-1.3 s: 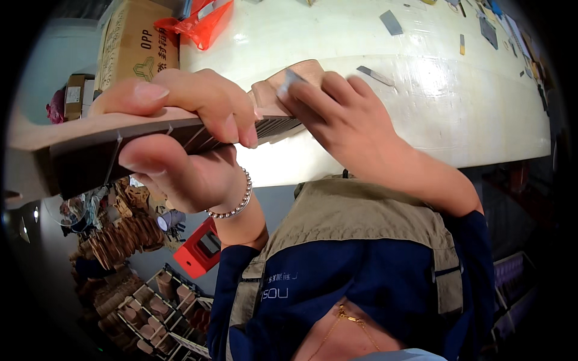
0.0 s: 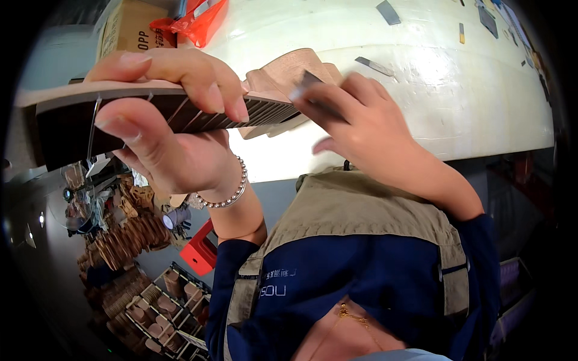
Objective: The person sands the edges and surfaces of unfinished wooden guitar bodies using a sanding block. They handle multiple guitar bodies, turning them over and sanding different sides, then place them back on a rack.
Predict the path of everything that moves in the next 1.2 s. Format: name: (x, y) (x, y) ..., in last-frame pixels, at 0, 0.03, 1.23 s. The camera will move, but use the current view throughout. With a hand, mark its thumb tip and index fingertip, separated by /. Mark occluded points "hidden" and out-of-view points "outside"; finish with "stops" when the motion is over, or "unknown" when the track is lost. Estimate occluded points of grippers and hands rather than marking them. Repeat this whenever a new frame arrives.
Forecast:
wooden guitar neck with dark fretboard: (176, 104) (176, 102) (256, 1)
small gray sanding block: (316, 93) (326, 101) hidden
left hand: (94, 156)/(136, 48) (93, 156)/(135, 48) (302, 5)/outside
right hand: (327, 144)/(313, 109) (333, 144)/(321, 106) (332, 77)/(325, 42)

